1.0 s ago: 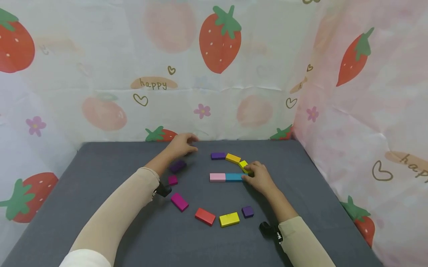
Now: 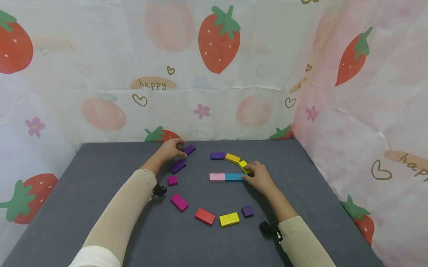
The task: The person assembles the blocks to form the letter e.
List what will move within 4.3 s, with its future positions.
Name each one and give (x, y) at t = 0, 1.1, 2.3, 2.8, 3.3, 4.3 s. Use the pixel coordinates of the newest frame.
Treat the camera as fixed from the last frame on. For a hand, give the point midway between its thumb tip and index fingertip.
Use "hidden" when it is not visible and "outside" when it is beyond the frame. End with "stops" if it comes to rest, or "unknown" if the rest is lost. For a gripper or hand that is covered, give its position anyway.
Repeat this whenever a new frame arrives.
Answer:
long purple block: (189, 150) (189, 150) (194, 156) (201, 159) stops
left hand: (185, 147) (187, 150) (191, 156) (198, 160) stops

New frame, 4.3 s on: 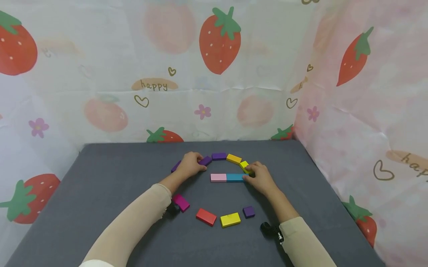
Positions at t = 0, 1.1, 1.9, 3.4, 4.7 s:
left hand: (202, 161) (202, 161) (202, 161) (181, 156) (178, 164)

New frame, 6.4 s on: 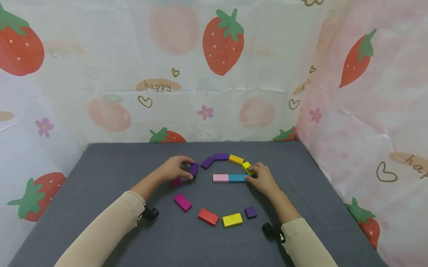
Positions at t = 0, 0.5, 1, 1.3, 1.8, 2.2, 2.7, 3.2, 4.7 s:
long purple block: (193, 170) (200, 175) stops
left hand: (192, 167) (198, 171) (199, 172) (200, 172) (200, 172) (200, 172) (200, 172) (200, 171) (180, 171)

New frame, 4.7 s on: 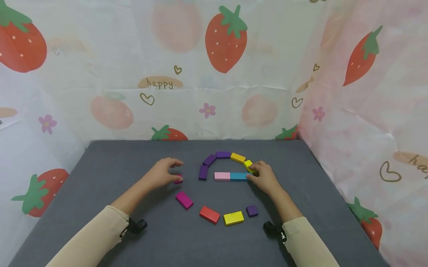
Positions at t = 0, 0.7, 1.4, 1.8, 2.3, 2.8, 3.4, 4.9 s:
small magenta square block: (179, 180) (178, 178) (178, 178) (178, 179) (181, 178) (189, 172) (197, 168) (210, 172)
left hand: (182, 169) (178, 174) (179, 176) (179, 176) (181, 176) (189, 170) (197, 167) (209, 170)

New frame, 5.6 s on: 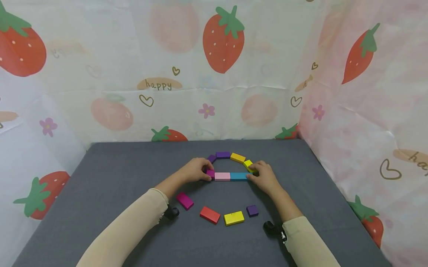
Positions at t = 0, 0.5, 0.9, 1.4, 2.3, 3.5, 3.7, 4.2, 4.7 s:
left hand: (209, 172) (209, 173) (209, 173) (209, 174) (203, 169) stops

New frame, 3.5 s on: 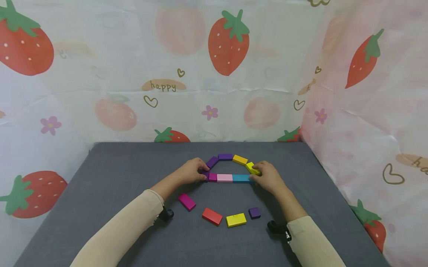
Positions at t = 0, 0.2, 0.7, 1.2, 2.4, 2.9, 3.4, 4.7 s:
long magenta block: (187, 202) (187, 202) (187, 202) (187, 202) (187, 202) (186, 200) (191, 199) (209, 190)
right hand: (245, 169) (241, 169) (224, 172) (205, 182) (185, 199) (186, 199) (191, 196) (206, 189)

